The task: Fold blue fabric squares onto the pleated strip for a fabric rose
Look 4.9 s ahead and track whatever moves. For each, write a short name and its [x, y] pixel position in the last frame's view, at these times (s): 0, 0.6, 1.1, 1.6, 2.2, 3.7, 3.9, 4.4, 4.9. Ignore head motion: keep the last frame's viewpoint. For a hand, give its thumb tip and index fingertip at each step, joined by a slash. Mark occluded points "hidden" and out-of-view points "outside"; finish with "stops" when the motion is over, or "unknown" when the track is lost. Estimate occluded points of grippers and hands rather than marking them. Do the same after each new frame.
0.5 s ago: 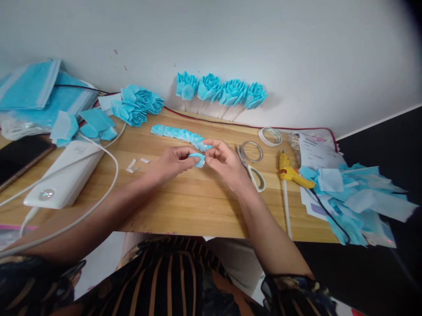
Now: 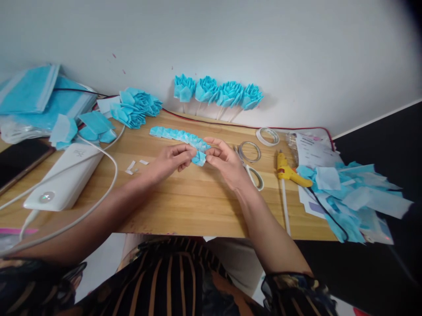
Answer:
small folded blue fabric square: [199, 157] [200, 150] [203, 148] [197, 152] [194, 154] [208, 156] stops
yellow hot glue gun: [286, 171] [286, 171] [286, 171] [286, 171] [286, 171] [286, 171] [286, 171] [283, 168] [330, 165]
left hand: [197, 152]/[194, 160] [193, 144]/[193, 154] [200, 154]/[196, 155] [197, 156]/[192, 160] [194, 158]/[190, 162] [188, 161]/[191, 160] [189, 164]/[193, 163] [195, 167]/[198, 165] [202, 157]/[195, 166]
right hand: [205, 157]/[204, 141] [206, 154]/[205, 136] [210, 151]/[209, 133] [203, 156]/[202, 136] [203, 157]/[200, 140] [253, 154]/[252, 140] [297, 159]/[293, 151] [294, 181]/[288, 159] [327, 173]/[334, 160]

